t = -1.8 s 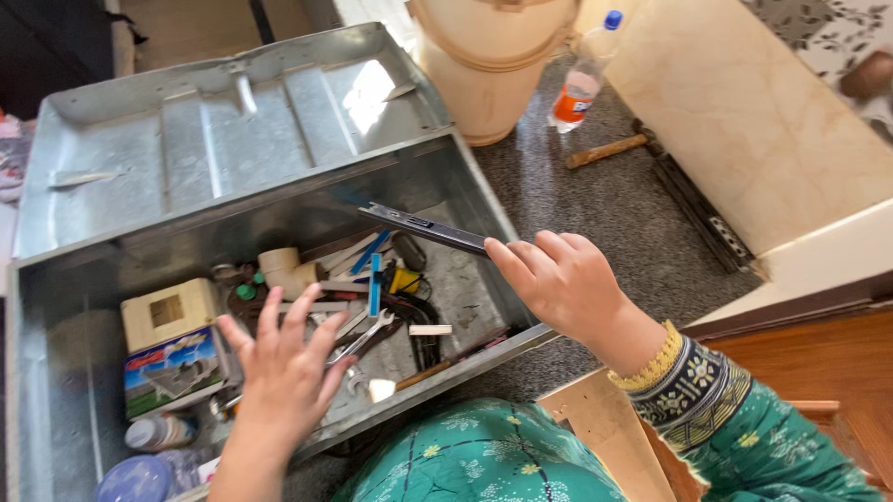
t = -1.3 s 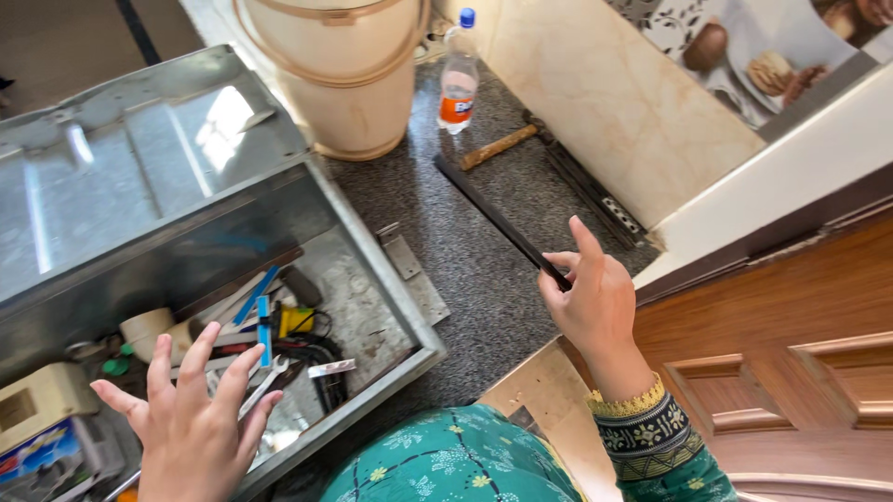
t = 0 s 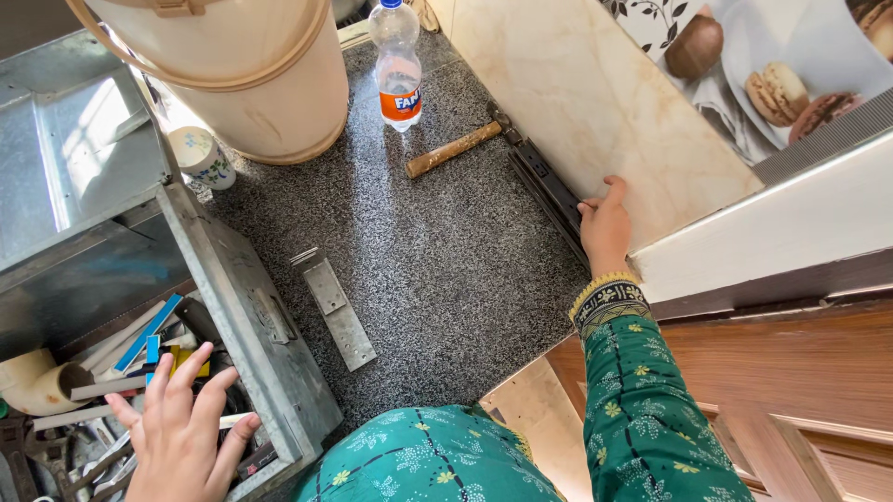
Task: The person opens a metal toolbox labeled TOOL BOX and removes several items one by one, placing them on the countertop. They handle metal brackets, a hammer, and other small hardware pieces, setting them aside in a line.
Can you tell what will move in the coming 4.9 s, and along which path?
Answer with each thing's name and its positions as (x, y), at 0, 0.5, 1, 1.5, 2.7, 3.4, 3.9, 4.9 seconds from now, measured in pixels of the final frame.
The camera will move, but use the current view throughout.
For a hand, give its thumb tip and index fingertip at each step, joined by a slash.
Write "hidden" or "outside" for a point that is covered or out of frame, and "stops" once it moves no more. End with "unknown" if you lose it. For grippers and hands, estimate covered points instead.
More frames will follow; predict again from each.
left hand: (254, 418)/(232, 375) (258, 418)/(236, 374) (262, 419)/(240, 372) (263, 419)/(238, 372) (140, 478)/(95, 451) outside outside outside
right hand: (585, 205)/(608, 179) (582, 205)/(603, 181) (580, 205)/(597, 181) (571, 211)/(588, 188) (332, 321)/(349, 266) (132, 466)/(114, 423) (161, 458)/(146, 400) (140, 397)/(112, 410)

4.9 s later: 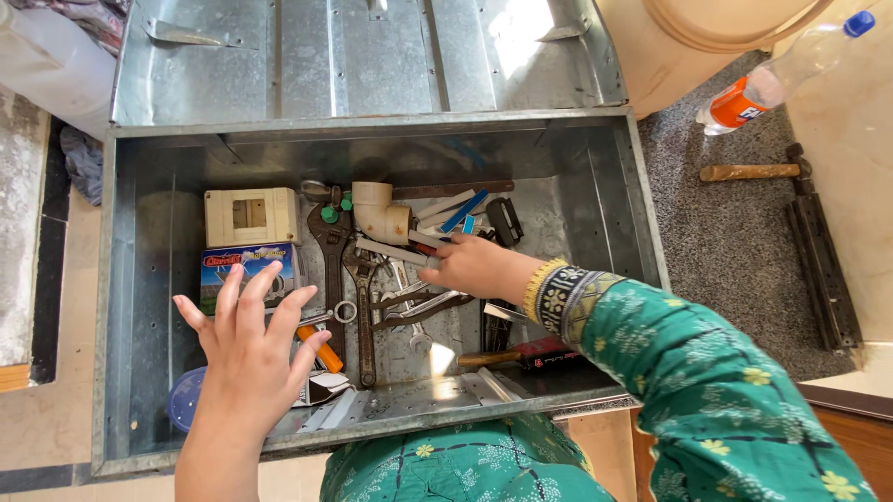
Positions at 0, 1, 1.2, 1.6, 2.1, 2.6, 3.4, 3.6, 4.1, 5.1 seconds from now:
long white and blue strip: (467, 226) (512, 262) (526, 273) (692, 348) (772, 331) (678, 294) (629, 310) (630, 310) (639, 306) (639, 306)
left hand: (324, 337)/(310, 295) (334, 343)/(323, 298) (337, 353)/(332, 307) (338, 357)/(340, 311) (350, 360)/(335, 318) (564, 407)/(582, 369) (576, 393)/(578, 346) (576, 389)/(571, 340) (575, 389)/(574, 347) (376, 336)/(360, 294)
right hand: (448, 274)/(423, 271) (499, 258)/(463, 227) (554, 290)/(554, 238) (753, 426)/(831, 418) (763, 397)/(810, 390) (706, 341)/(721, 328) (640, 336)/(672, 320) (642, 337)/(670, 320) (662, 328)/(689, 315) (503, 317)/(489, 279)

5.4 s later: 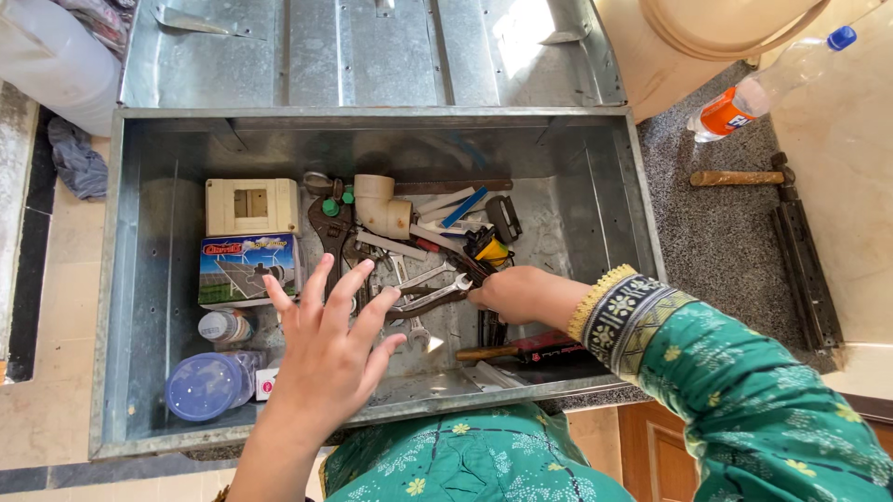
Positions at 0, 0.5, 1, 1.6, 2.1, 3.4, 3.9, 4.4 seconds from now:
short white strip: hidden hidden hidden (592, 291) (779, 340) (642, 319) stops
left hand: (401, 342)/(395, 294) (398, 347)/(392, 301) (398, 348)/(394, 302) (384, 338)/(374, 298) (377, 329)/(365, 294) (481, 340)/(482, 303) (485, 340)/(485, 304) (491, 340)/(492, 302)
right hand: (502, 316)/(479, 301) (491, 315)/(472, 293) (487, 304)/(465, 280) (575, 307)/(568, 251) (803, 359)/(886, 354) (641, 332)/(664, 316) stops

